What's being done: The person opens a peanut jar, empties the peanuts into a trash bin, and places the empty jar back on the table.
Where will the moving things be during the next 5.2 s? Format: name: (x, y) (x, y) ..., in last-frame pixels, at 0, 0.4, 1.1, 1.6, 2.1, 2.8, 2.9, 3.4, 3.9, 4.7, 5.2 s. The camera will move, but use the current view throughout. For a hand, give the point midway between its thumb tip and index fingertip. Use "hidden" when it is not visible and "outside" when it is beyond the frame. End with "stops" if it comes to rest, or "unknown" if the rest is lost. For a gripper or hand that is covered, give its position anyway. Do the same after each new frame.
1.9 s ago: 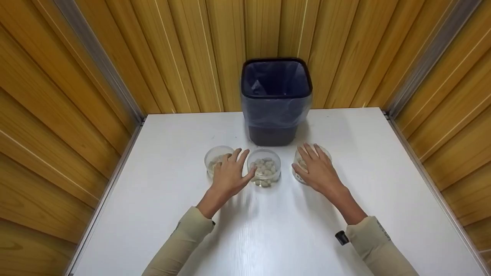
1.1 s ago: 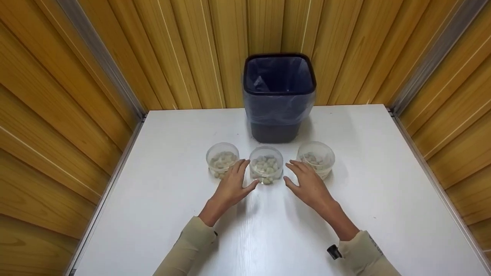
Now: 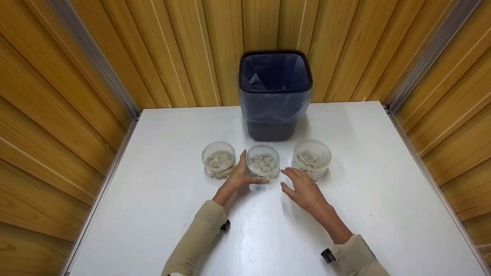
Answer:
clear plastic peanut jar: (262, 163) (263, 164) (263, 162) (259, 156) (255, 155) (251, 152) (251, 152) (251, 152) (248, 153) (249, 146) (250, 142)
translucent round jar lid: (262, 159) (264, 159) (265, 157) (262, 152) (258, 151) (254, 149) (254, 149) (255, 149) (252, 150) (253, 143) (254, 139)
left hand: (258, 167) (261, 167) (263, 163) (262, 159) (258, 158) (255, 156) (255, 156) (256, 157) (255, 158) (257, 149) (256, 146)
right hand: (286, 180) (286, 180) (286, 174) (278, 163) (267, 152) (255, 146) (254, 146) (253, 149) (251, 153) (250, 149) (253, 138)

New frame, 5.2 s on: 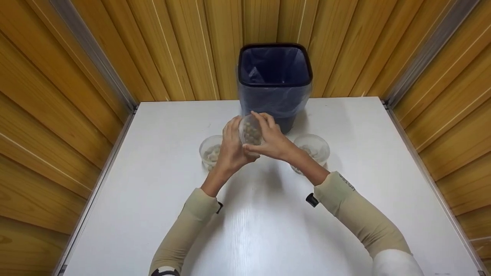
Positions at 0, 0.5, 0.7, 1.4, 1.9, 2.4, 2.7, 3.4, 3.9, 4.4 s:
translucent round jar lid: (253, 133) (255, 135) (255, 136) (257, 138) (257, 140) (256, 136) (255, 135) (253, 139) (257, 140) (268, 142)
right hand: (252, 132) (253, 136) (252, 139) (254, 143) (254, 128) (254, 128) (251, 134) (250, 148) (257, 150) (265, 149)

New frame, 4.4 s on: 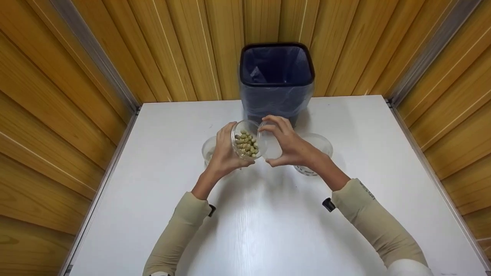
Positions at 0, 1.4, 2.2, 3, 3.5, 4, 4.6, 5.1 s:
clear plastic peanut jar: (247, 142) (236, 144) stops
translucent round jar lid: (270, 142) (271, 148) (269, 156) (279, 155) (283, 155) stops
lidded plastic peanut jar: (313, 154) (313, 154) (313, 154) (323, 152) (327, 151) (327, 151) (327, 152) (323, 152)
left hand: (249, 145) (239, 148) stops
right hand: (267, 149) (272, 149) (275, 154) (287, 153) (291, 154) (292, 156) (298, 127) (320, 92)

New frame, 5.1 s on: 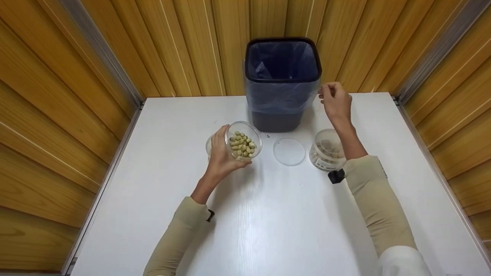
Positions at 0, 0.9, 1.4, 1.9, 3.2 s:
clear plastic peanut jar: (242, 143) (242, 141) (242, 140) (234, 134) (233, 84)
left hand: (244, 146) (243, 145) (243, 144) (235, 138) (236, 88)
right hand: (327, 88) (322, 76) stops

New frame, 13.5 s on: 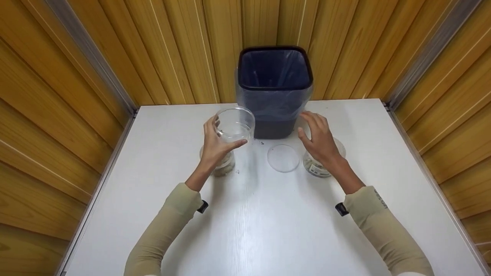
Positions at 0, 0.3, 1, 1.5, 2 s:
clear plastic peanut jar: (234, 129) (242, 139) (255, 153) (252, 152) (250, 150)
left hand: (235, 130) (243, 142) (256, 155) (253, 156) (251, 154)
right hand: (304, 123) (298, 133) (291, 147) (295, 147) (295, 148)

